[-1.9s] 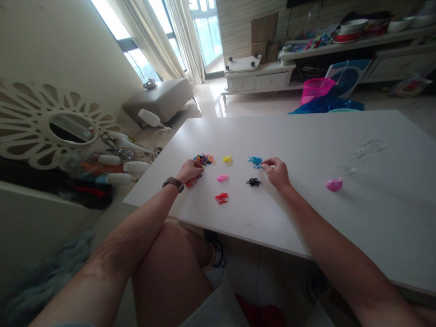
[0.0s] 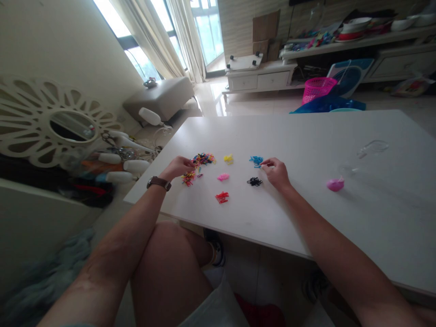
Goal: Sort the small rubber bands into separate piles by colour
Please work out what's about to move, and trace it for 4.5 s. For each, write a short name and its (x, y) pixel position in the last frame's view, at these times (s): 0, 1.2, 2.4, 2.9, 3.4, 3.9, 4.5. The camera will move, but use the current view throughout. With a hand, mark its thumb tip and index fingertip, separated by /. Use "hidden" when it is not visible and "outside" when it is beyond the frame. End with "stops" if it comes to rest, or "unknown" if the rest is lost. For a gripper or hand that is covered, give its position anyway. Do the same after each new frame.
small black rubber band: (200, 175) (200, 175) (220, 174) (238, 178) (250, 170) (251, 179) hidden
left hand: (197, 171)/(195, 170) (196, 178)/(195, 178) (220, 176)/(220, 176) (236, 179)/(235, 179) (239, 175)/(238, 173) (222, 167)/(223, 166) (219, 161)/(221, 158)
right hand: (262, 165)/(261, 166) (262, 166)/(260, 167) (260, 167)/(259, 168) (242, 179)/(242, 179) (252, 170)/(252, 173) (254, 177)/(253, 178) (255, 172)/(257, 174)

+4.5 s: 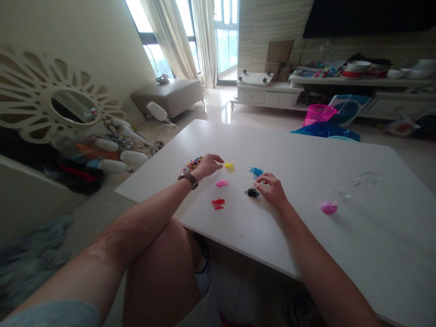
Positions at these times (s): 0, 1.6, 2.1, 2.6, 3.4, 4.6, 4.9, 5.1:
small black rubber band: hidden hidden hidden (207, 179) (258, 196) (256, 199) (255, 197) (254, 194)
left hand: (221, 167)/(223, 164) (199, 177)/(202, 176) (204, 176)/(209, 172) (213, 177)/(213, 176) (258, 199)/(262, 194) (253, 202)/(259, 199) (250, 200)/(257, 198) (246, 196)/(253, 195)

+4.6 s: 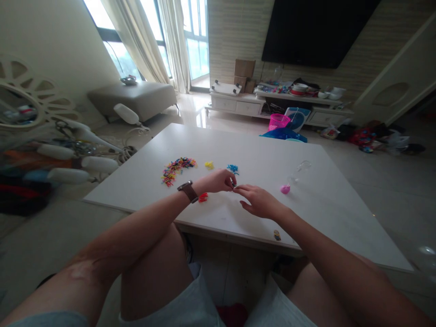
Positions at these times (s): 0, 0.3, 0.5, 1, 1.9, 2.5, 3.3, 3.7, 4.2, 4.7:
left hand: (231, 191)/(235, 188) (229, 189)/(234, 187) (225, 187)/(231, 186) (223, 182)/(224, 181) (210, 172)/(209, 169) (189, 170)/(188, 167) (174, 176)/(172, 175) (177, 173)/(172, 171) (176, 172)/(172, 172) unknown
right hand: (242, 201)/(231, 193) (242, 200)/(231, 193) (242, 198)/(233, 191) (237, 196)/(231, 186) (235, 196)/(227, 189) (241, 196)/(236, 194) unknown

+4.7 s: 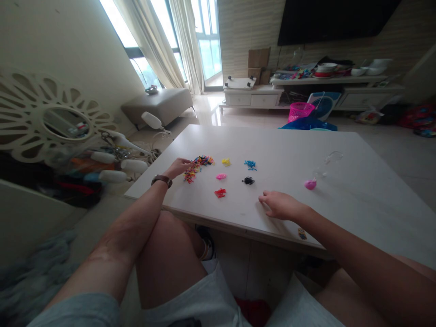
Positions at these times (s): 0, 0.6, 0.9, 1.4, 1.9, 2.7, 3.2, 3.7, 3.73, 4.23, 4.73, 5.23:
small yellow rubber band: hidden hidden hidden hidden hidden (241, 182) (248, 192) (229, 171) (226, 169) (220, 166) (223, 163) hidden
right hand: (269, 211)/(264, 207) (268, 212)/(263, 206) (268, 212)/(263, 206) (269, 212)/(262, 206) (268, 212)/(262, 206) (252, 188)/(248, 183) (250, 195)/(249, 197) (258, 172)/(261, 171) (257, 170)/(260, 169) (261, 159)/(263, 158) (265, 160)/(266, 159) (263, 162)/(264, 161)

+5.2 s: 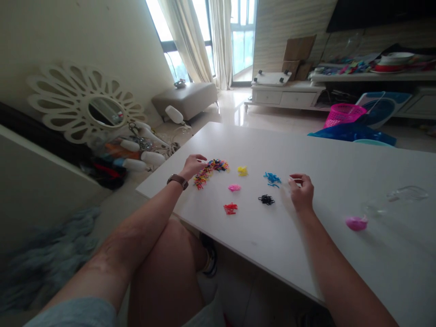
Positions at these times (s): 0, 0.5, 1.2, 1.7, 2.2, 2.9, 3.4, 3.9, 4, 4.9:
small yellow rubber band: hidden hidden hidden hidden (209, 170) (257, 186) (244, 171) (242, 170) hidden hidden
left hand: (207, 166)/(206, 161) (201, 172)/(198, 170) (204, 172)/(199, 168) (210, 170)/(206, 172) (213, 173)/(210, 173) (257, 188)/(255, 187) (243, 173)/(243, 173) (242, 169)/(241, 169) (244, 173)/(243, 166) (243, 179)/(247, 169)
right hand: (289, 179)/(290, 177) (290, 178)/(291, 177) (289, 178)/(291, 176) (289, 178)/(290, 177) (288, 178)/(288, 177) (260, 188)/(257, 188) (279, 181)/(278, 182) (280, 183)/(278, 180) stops

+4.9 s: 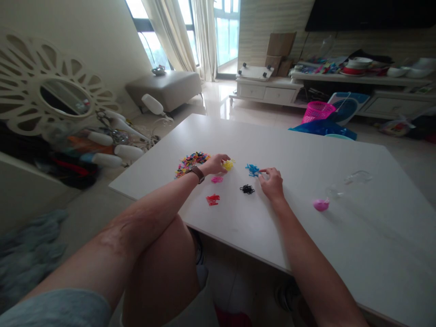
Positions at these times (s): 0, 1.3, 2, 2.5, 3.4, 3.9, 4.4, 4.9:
small black rubber band: hidden hidden hidden (191, 160) (215, 159) (246, 178) (247, 187) hidden
left hand: (226, 172)/(230, 161) (233, 174)/(236, 164) (195, 156)/(195, 154) (190, 163)/(191, 161) (214, 161)/(215, 161) (245, 179)/(248, 179) (238, 176)/(241, 175) (232, 175)/(235, 175)
right hand: (261, 175)/(259, 172) (261, 175)/(259, 173) (261, 175)/(260, 173) (261, 175)/(260, 173) (258, 173)/(256, 172) (248, 179)/(247, 180) (250, 187)/(248, 188) (246, 195)/(241, 195)

